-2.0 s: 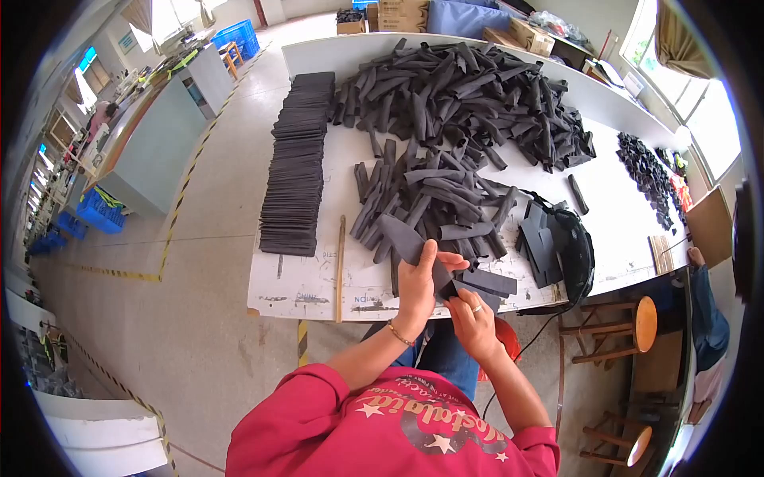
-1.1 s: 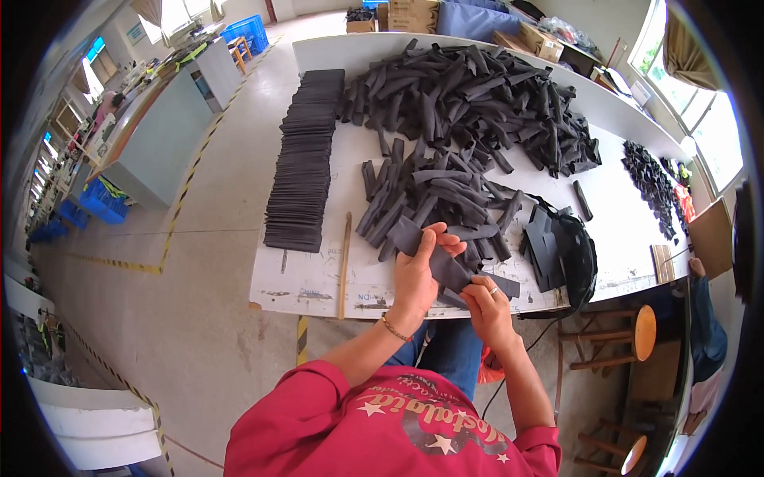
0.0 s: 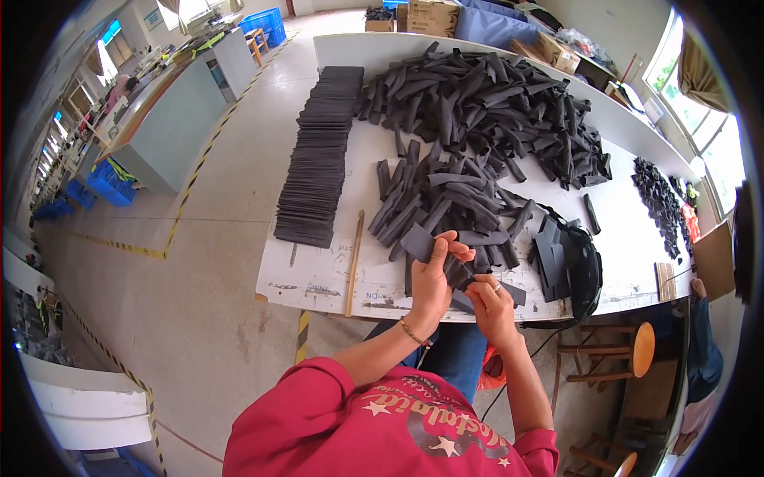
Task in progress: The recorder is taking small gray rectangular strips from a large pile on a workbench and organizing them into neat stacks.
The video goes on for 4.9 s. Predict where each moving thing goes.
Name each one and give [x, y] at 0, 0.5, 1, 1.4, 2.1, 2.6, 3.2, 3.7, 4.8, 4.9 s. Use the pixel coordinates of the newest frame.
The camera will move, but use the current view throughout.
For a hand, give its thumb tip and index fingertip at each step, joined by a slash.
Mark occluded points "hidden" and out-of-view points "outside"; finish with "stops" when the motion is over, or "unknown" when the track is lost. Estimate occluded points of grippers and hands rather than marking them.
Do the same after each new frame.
gray fabric sleeve: [438, 259] [435, 253] [438, 251] [450, 260] [511, 297] [506, 292] stops
gray fabric sleeve: [482, 238] [482, 238] [482, 238] [482, 238] [482, 238] [482, 238] [480, 253] [477, 256] [464, 256] [465, 258]
left hand: [440, 239]/[455, 235] [434, 233]/[451, 229] [424, 228]/[443, 222] [423, 228]/[440, 223] [452, 249]/[453, 245] [467, 256]/[465, 255] [476, 256]/[472, 255] [475, 256]/[478, 249] [468, 258]/[472, 248] [469, 261]/[472, 250]
right hand: [469, 292]/[472, 288] [466, 290]/[470, 285] [470, 277]/[473, 277] [471, 280]/[475, 283] [532, 300]/[531, 305] [492, 274]/[494, 265] [492, 289]/[495, 286] [496, 287]/[496, 272] [510, 273]/[513, 254] [497, 281]/[499, 260]

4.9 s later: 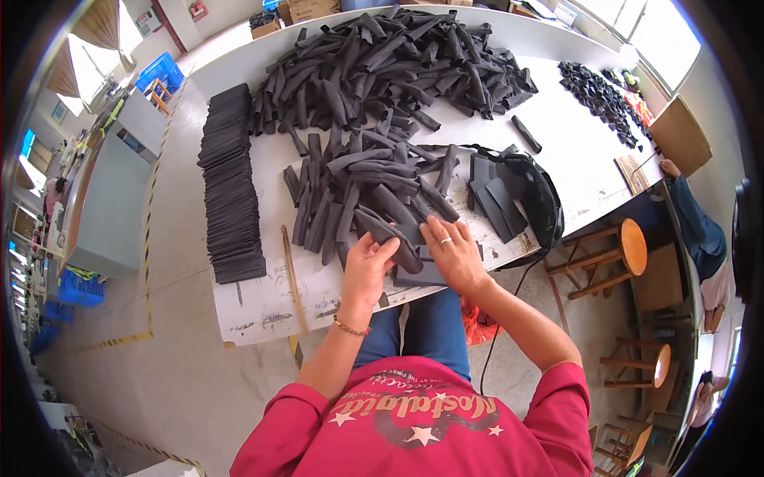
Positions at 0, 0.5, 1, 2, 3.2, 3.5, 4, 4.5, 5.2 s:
gray fabric sleeve: [388, 238] [359, 234] [365, 233] [351, 234] [343, 241] [346, 248] [344, 248] [341, 250] [336, 252]
flat dark rectangular insert: [418, 231] [416, 240] [401, 255] [398, 264] [393, 261] hidden hidden hidden hidden
left hand: [394, 240]/[395, 226] [362, 228]/[367, 223] [367, 226]/[367, 221] [373, 232]/[384, 223] [366, 232]/[382, 226] [359, 234]/[376, 224] [351, 236]/[371, 224] [350, 238]/[370, 225] [336, 238]/[358, 224]
right hand: [437, 247]/[429, 225] [425, 260]/[428, 243] [412, 270]/[411, 251] [391, 269]/[400, 250] [402, 277]/[403, 263] [398, 273]/[399, 266] [394, 271]/[396, 266] [392, 269]/[392, 264] [387, 261]/[390, 261]

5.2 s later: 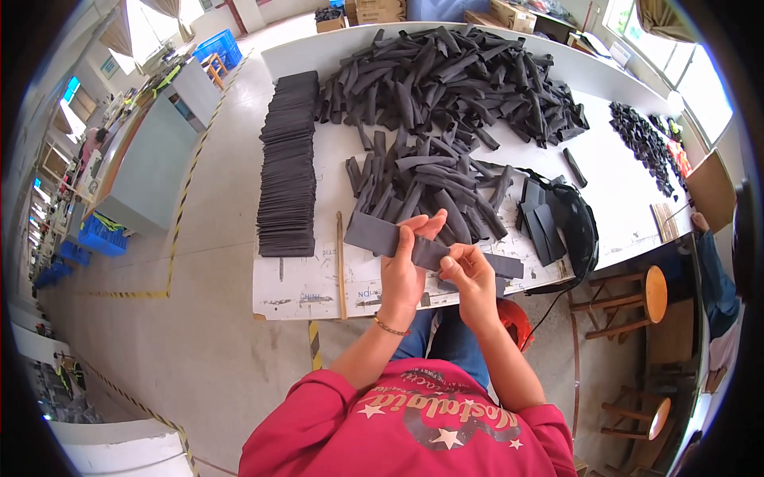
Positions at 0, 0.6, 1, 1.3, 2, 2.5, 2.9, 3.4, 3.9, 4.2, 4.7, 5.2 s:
gray fabric sleeve: [396, 241] [422, 249] [435, 247] [440, 251] [450, 262] [498, 267] stops
gray fabric sleeve: hidden hidden hidden hidden hidden hidden [449, 226] [439, 250] [430, 242] [440, 253] [480, 266] [510, 275]
flat dark rectangular insert: hidden hidden hidden hidden hidden [547, 226] [545, 220] [540, 221] [516, 236] [513, 241] [548, 256] [574, 269]
left hand: [403, 226]/[425, 218] [393, 226]/[402, 219] [400, 220]/[408, 218] [403, 224]/[414, 218] [392, 230]/[403, 229] [446, 219]/[439, 222] [454, 227]/[455, 226] [440, 247]/[438, 241] [429, 238]/[432, 222] [439, 242]/[454, 236] [460, 259]/[459, 247] [524, 241]/[535, 245]
right hand: [443, 257]/[445, 259] [456, 258]/[461, 255] [458, 267]/[464, 254] [465, 269]/[470, 255] [489, 271]/[490, 269] [517, 269]/[519, 267] [543, 230]/[553, 226] [539, 236]/[542, 235] [518, 237]/[527, 216] [492, 248]/[505, 225] [477, 264]/[483, 248] [552, 273]/[558, 264]

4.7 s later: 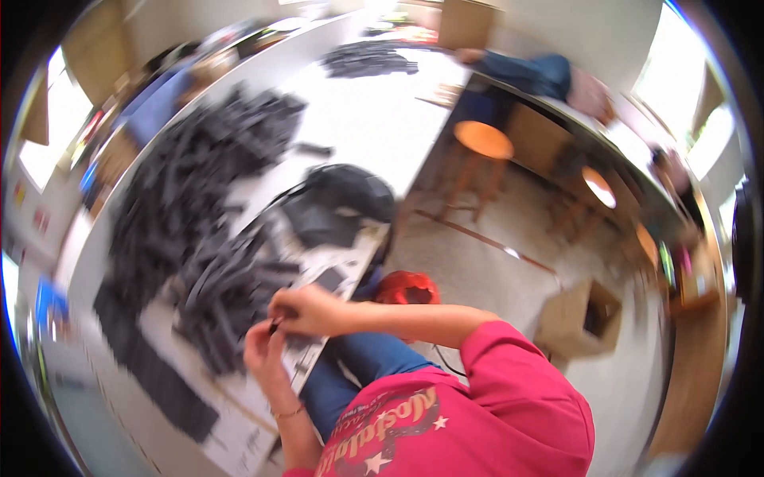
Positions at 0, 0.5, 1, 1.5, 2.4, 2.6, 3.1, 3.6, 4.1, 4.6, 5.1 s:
gray fabric sleeve: [296, 317] [326, 297] [304, 257] [311, 297] [273, 340] [274, 343] [268, 344] [257, 347] [257, 346] [259, 345] [240, 343]
flat dark rectangular insert: [315, 269] [347, 250] [346, 246] [320, 275] [282, 320] [277, 325] [270, 327] [282, 311] [287, 329] [282, 331] [276, 332]
left hand: [276, 331]/[268, 323] [304, 267]/[320, 255] [331, 261]/[331, 256] [296, 272]/[304, 269] [273, 331]/[272, 317] [273, 330]/[271, 319] [263, 331]/[264, 319] [256, 338]/[254, 325] [257, 338]/[257, 325] [262, 340]/[261, 319] [257, 340]/[243, 317]
right hand: [284, 325]/[276, 310] [337, 272]/[336, 259] [337, 263]/[345, 247] [317, 271]/[319, 256] [302, 316]/[288, 302] [296, 325]/[279, 306] [293, 332]/[279, 319] [309, 313]/[290, 297] [315, 322]/[291, 313] [321, 314]/[293, 316] [303, 334]/[274, 319]

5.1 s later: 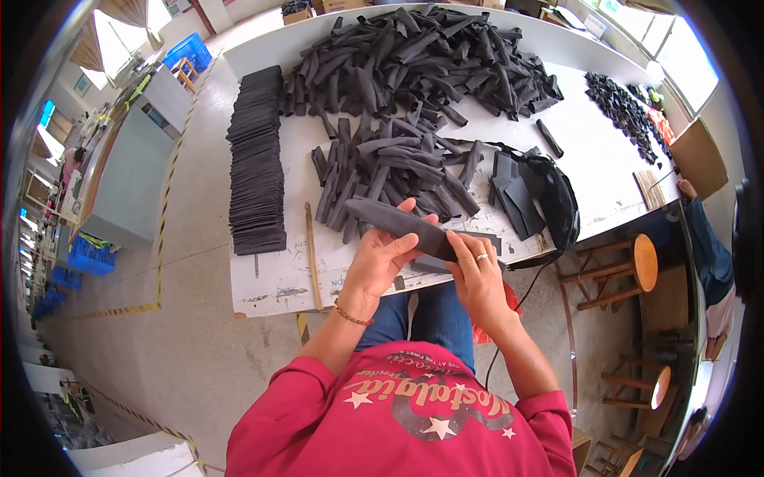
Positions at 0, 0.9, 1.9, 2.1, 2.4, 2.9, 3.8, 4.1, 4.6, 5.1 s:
gray fabric sleeve: [394, 222] [356, 227] [371, 232] [368, 227] [378, 232] [373, 235] [341, 217] [333, 213] [373, 220] [418, 227]
flat dark rectangular insert: [446, 246] [421, 252] [423, 254] [425, 251] hidden hidden hidden hidden hidden hidden
left hand: [415, 235]/[417, 204] [397, 216]/[404, 220] [392, 215]/[406, 206] [390, 214]/[404, 205] [404, 222]/[419, 213] [409, 226]/[423, 218] [365, 205]/[385, 191] [358, 199]/[378, 189] [388, 210]/[409, 199] [378, 201]/[392, 199]
right hand: [452, 265]/[449, 234] [423, 269]/[424, 257] [424, 269]/[427, 252] [431, 270]/[434, 257] [430, 263]/[432, 256] [430, 259]/[430, 254] [447, 235]/[445, 234] [455, 222]/[449, 224] [415, 243]/[420, 230] [456, 227]/[457, 227]

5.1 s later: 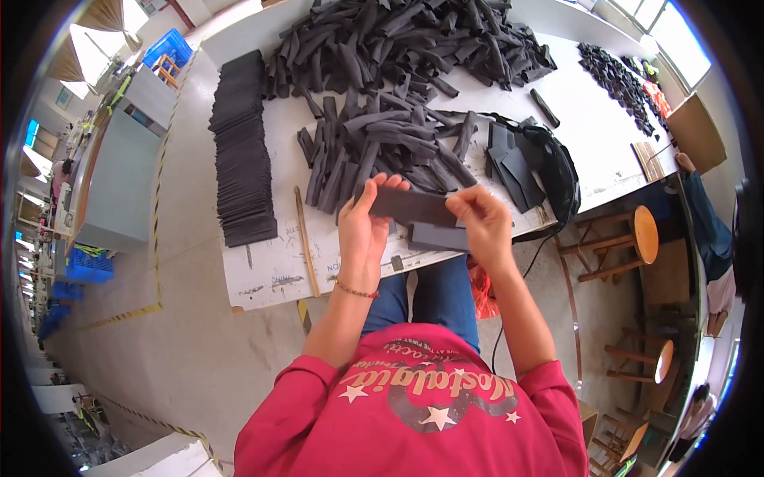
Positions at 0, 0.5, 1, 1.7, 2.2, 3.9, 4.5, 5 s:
gray fabric sleeve: [413, 206] [470, 219] [475, 224] stops
gray fabric sleeve: hidden hidden [397, 203] [383, 189] [383, 194] [369, 203] stops
flat dark rectangular insert: hidden hidden [515, 166] [502, 166] [459, 221] [420, 229] hidden hidden
left hand: [369, 181]/[383, 178] [413, 194]/[404, 203] [394, 201]/[397, 202] [386, 197]/[394, 194] [387, 194]/[395, 185] [405, 200]/[422, 194] [382, 190]/[398, 178] [385, 192]/[401, 181]
right hand: [453, 203]/[454, 204] [503, 218]/[505, 219] [518, 183]/[521, 178] [497, 184]/[509, 174] [461, 238]/[466, 210] [422, 243]/[427, 225] [425, 228]/[429, 222] [421, 228]/[425, 221]

